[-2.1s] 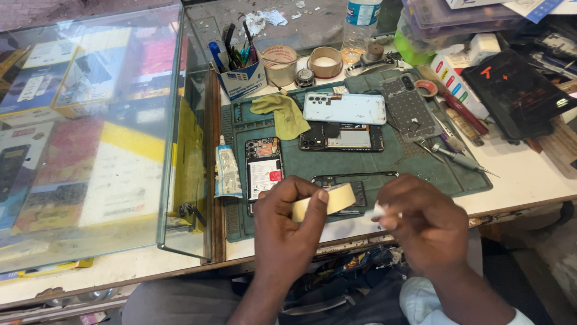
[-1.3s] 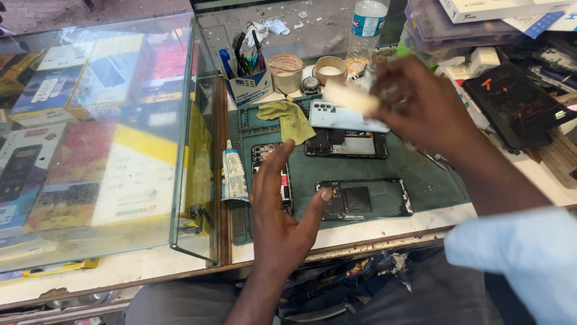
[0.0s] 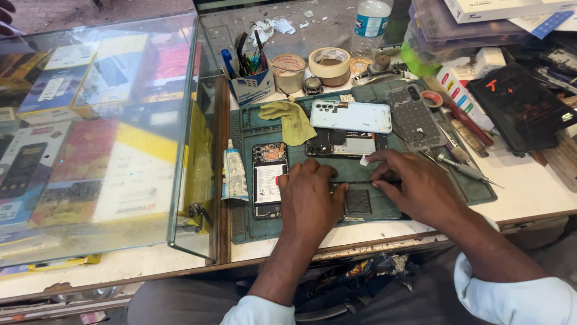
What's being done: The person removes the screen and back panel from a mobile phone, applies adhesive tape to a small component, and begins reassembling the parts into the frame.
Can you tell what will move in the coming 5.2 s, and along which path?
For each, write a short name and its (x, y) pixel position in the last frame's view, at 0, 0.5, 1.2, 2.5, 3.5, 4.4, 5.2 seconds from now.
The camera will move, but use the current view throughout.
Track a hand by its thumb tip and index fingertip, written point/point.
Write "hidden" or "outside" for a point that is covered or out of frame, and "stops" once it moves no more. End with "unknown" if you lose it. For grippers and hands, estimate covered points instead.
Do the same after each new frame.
small piece of masking tape: (364, 161) (367, 158) (363, 151) (402, 120) (405, 220) (401, 211) (398, 210)
blue-edged phone frame with black flap: (362, 200) (361, 197) (366, 191) (385, 188) (385, 200) (388, 196) (384, 190)
left hand: (343, 189)/(334, 176) (345, 182)/(337, 180) (343, 176)/(344, 173) (352, 191)/(365, 197) (385, 207)/(390, 212) (391, 208)/(394, 215) (389, 208)/(388, 214)
right hand: (378, 186)/(373, 160) (374, 177)/(378, 155) (371, 168)/(373, 146) (398, 155)/(410, 120) (414, 216)/(410, 216) (407, 223)/(405, 213) (401, 224)/(398, 212)

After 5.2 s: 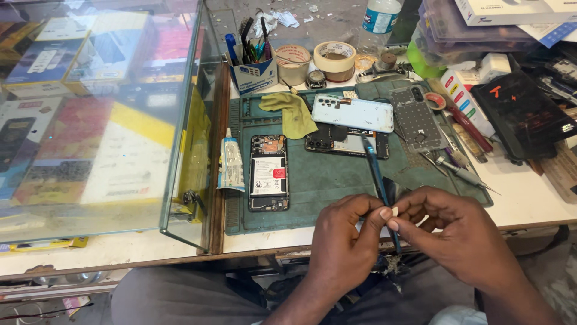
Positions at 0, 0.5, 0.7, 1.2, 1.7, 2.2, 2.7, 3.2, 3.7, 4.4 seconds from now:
small piece of masking tape: (394, 211) (388, 207) (385, 206) (385, 211) (379, 204) (380, 212) (374, 204) (373, 206) (363, 207) (357, 212)
blue-edged phone frame with black flap: (380, 190) (379, 189) (375, 191) (373, 188) (370, 186) (372, 187) (359, 183) (364, 172) (361, 175) (362, 184)
left hand: (386, 208)/(384, 215) (380, 203)/(382, 212) (376, 203)/(379, 213) (375, 204)/(378, 210) (369, 201)/(375, 207) (375, 211)/(372, 213) (367, 208)/(366, 207) (361, 203)/(367, 196) (353, 197)/(364, 197) (348, 198)/(358, 198)
right hand: (396, 225)/(393, 213) (386, 216)/(394, 217) (383, 214)/(387, 216) (380, 222)/(386, 204) (378, 217)/(386, 198) (383, 226)/(390, 211) (381, 228)/(386, 215) (381, 223)/(391, 216) (398, 202)/(405, 194) (401, 186)/(390, 177)

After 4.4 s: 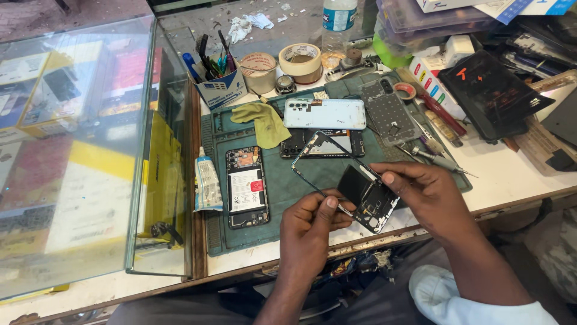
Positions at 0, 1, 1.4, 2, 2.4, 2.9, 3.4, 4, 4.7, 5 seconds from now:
small piece of masking tape: (344, 210) (345, 209) (340, 209) (343, 204) (342, 200) (337, 202) (340, 198) (347, 201) stops
blue-edged phone frame with black flap: (346, 181) (355, 183) (351, 184) (355, 178) (354, 178) (351, 186) (358, 180) (369, 186) (366, 185) (371, 187)
left hand: (333, 198)/(344, 197) (336, 196)/(343, 182) (328, 198)/(342, 180) (340, 206)/(348, 193) (342, 203)/(352, 201) (338, 205)/(343, 220) (342, 204)/(347, 208) (348, 210)/(353, 212) stops
right hand: (385, 179)/(374, 170) (390, 186)/(386, 172) (387, 193)/(387, 177) (394, 190)/(396, 175) (392, 194)/(395, 179) (385, 202)/(388, 188) (405, 186)/(393, 183) (410, 185)/(401, 191) (413, 187)/(395, 189) (411, 190)/(400, 195)

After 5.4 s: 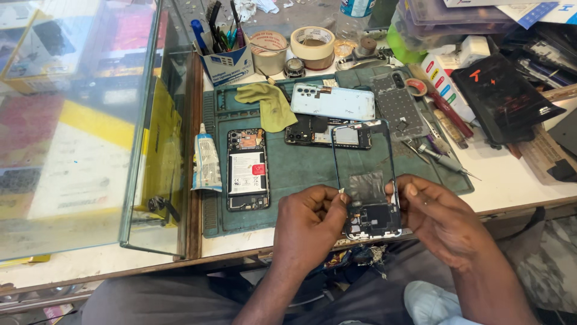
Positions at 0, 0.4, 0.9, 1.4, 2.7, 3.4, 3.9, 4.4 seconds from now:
blue-edged phone frame with black flap: (366, 179) (410, 124) (406, 100) (402, 103) stops
opened phone with white battery: (247, 170) (247, 170) (247, 170) (249, 165) (281, 169) (322, 171) (322, 174) (322, 177)
left hand: (344, 198)/(345, 205) (346, 193)/(350, 186) (358, 208)/(354, 200) (279, 188)/(241, 151) (299, 192)/(257, 146) (307, 183)/(288, 148) (308, 186)/(297, 158) (308, 186)/(304, 173)
right hand: (407, 190)/(389, 192) (433, 150)/(431, 136) (429, 105)/(433, 96) (407, 143)/(406, 131) (292, 174)/(288, 160) (346, 167)/(336, 150) (348, 173)/(338, 156) (345, 173)/(334, 156)

